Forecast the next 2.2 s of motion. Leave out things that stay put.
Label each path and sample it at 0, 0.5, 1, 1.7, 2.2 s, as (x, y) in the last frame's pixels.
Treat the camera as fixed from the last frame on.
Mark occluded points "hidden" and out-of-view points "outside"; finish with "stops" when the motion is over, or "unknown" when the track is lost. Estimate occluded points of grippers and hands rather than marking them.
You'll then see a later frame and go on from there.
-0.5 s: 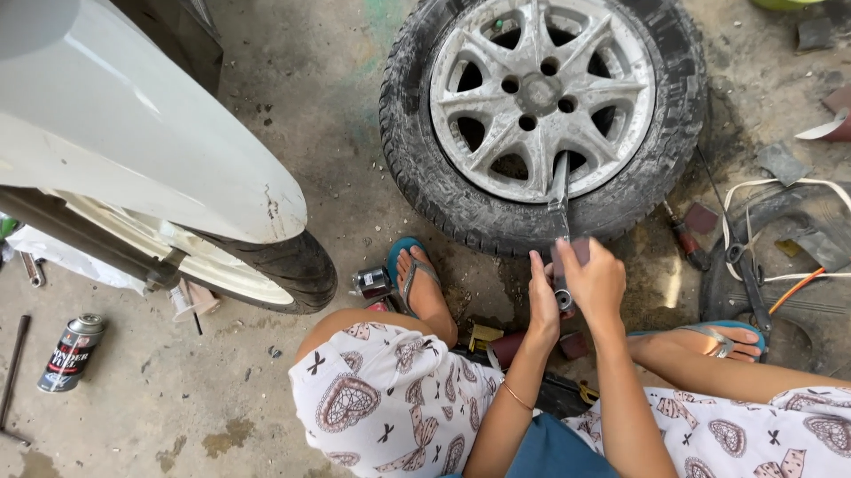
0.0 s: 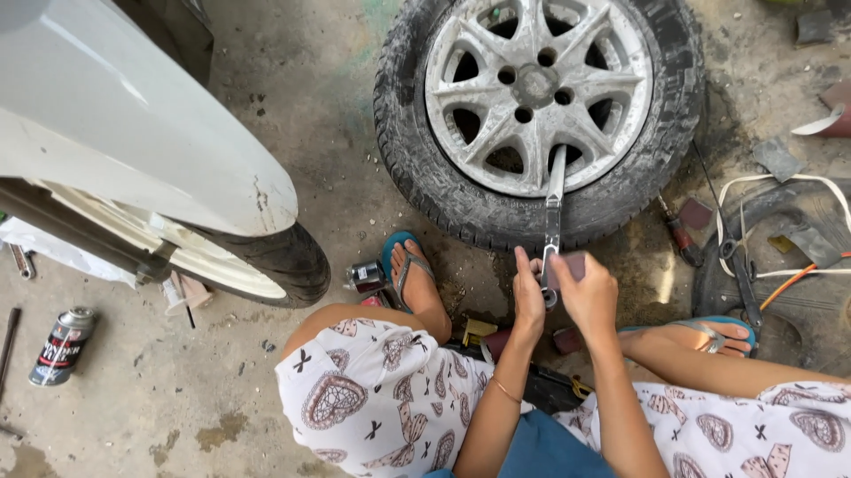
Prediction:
maroon sandpaper piece: (569, 267) (566, 276) (567, 249) (570, 274) (574, 257)

